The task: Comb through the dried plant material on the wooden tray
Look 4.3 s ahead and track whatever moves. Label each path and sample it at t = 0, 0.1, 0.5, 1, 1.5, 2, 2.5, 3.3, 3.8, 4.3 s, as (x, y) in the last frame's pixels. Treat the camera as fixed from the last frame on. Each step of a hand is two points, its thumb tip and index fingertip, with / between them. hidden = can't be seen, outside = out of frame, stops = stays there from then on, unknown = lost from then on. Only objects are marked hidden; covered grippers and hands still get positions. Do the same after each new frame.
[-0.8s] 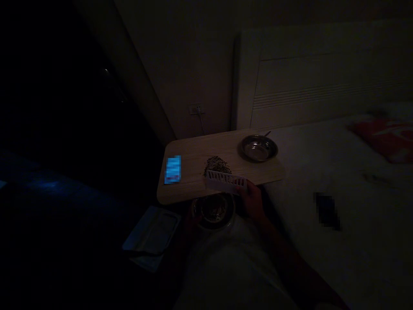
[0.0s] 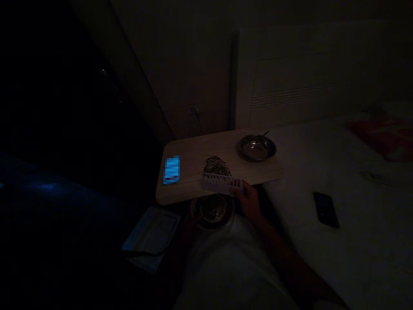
white slotted plastic scraper: (222, 183) (221, 183) (230, 178) (247, 169) (253, 171) (255, 169) (265, 160) (270, 164) (270, 166) (270, 167)
round metal bowl with plant bits: (212, 210) (212, 210) (213, 210) (213, 210) (215, 210) (217, 211) (220, 210) stops
left hand: (201, 214)/(196, 199) (201, 214)/(196, 199) (201, 215)/(195, 199) (201, 215)/(196, 199) (206, 214)/(203, 204) (207, 217)/(205, 204) (211, 216)/(205, 200) (210, 217)/(202, 199) (212, 217)/(204, 199) (216, 218)/(208, 198)
right hand: (233, 188)/(231, 185) (233, 187)/(231, 185) (241, 184)/(239, 180) (253, 177)/(257, 174) (257, 176)/(262, 174) (262, 174)/(264, 172) (272, 164)/(275, 162) (277, 168)/(280, 166) (278, 171)/(281, 168) (278, 172)/(281, 170)

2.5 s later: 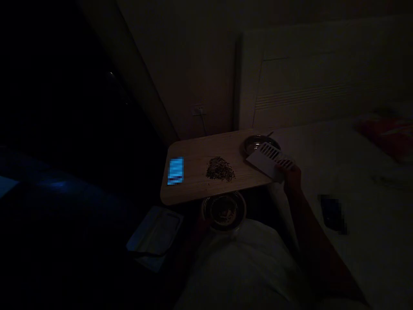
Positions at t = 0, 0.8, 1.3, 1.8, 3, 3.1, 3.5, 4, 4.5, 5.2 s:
white slotted plastic scraper: (270, 162) (275, 165) (275, 167) (275, 169) (275, 168) (274, 168) (263, 169) (260, 169) stops
right hand: (277, 166)/(280, 164) (282, 170)/(285, 167) (283, 173)/(286, 170) (282, 174)/(286, 172) (281, 173)/(285, 171) (280, 173)/(284, 171) (271, 175)/(274, 172) (269, 174)/(270, 171) (270, 175)/(271, 172) (267, 175)/(267, 173)

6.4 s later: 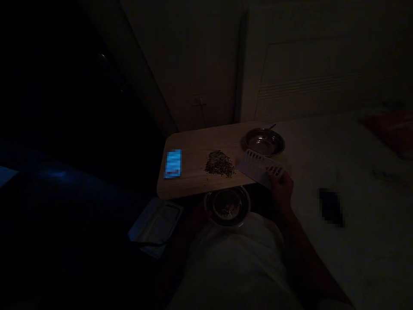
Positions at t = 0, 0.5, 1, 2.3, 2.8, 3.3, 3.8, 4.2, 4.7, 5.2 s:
white slotted plastic scraper: (260, 168) (258, 167) (257, 168) (260, 170) (258, 172) (255, 173) (248, 174) (246, 179) (253, 173) (252, 173)
right hand: (268, 172)/(269, 171) (266, 172)/(266, 170) (265, 173)/(266, 171) (269, 174)/(270, 171) (267, 174)/(268, 172) (264, 175)/(265, 173) (257, 177)/(258, 175) (256, 179)/(257, 177) (262, 175)/(262, 172) (261, 175)/(262, 173)

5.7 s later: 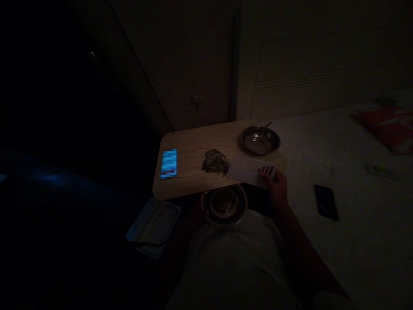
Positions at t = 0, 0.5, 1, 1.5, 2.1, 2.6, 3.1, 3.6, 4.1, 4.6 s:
white slotted plastic scraper: (251, 171) (246, 176) (249, 172) (251, 172) (259, 167) (260, 168) (256, 169) (255, 170) (253, 174) (257, 163)
right hand: (261, 173)/(262, 171) (257, 176)/(258, 174) (258, 173)/(259, 170) (260, 173)/(261, 170) (267, 170)/(268, 169) (268, 171)/(269, 169) (263, 172)/(263, 169) (264, 173)/(264, 169) (262, 174)/(263, 172) (266, 167)/(266, 164)

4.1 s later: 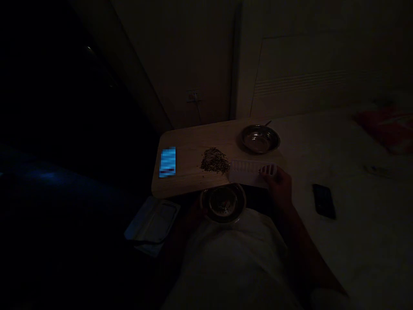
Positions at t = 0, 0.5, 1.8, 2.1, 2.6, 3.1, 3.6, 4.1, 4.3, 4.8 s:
white slotted plastic scraper: (252, 173) (257, 162) (251, 166) (249, 167) (246, 168) (242, 170) (245, 171) (245, 170) (244, 172) (244, 174)
right hand: (261, 173)/(262, 170) (265, 166)/(265, 162) (260, 169)/(259, 167) (257, 170)/(257, 167) (254, 171)/(254, 168) (252, 172)/(251, 170) (254, 173)/(254, 171) stops

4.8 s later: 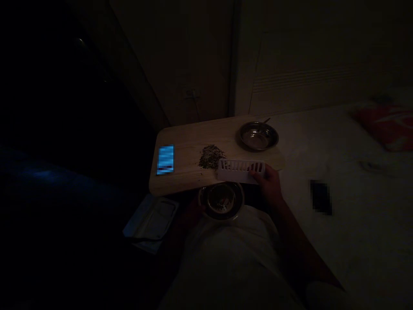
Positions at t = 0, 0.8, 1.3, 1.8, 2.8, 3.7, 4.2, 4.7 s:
white slotted plastic scraper: (241, 171) (243, 166) (241, 167) (240, 169) (239, 172) (242, 168) (240, 170) (247, 165)

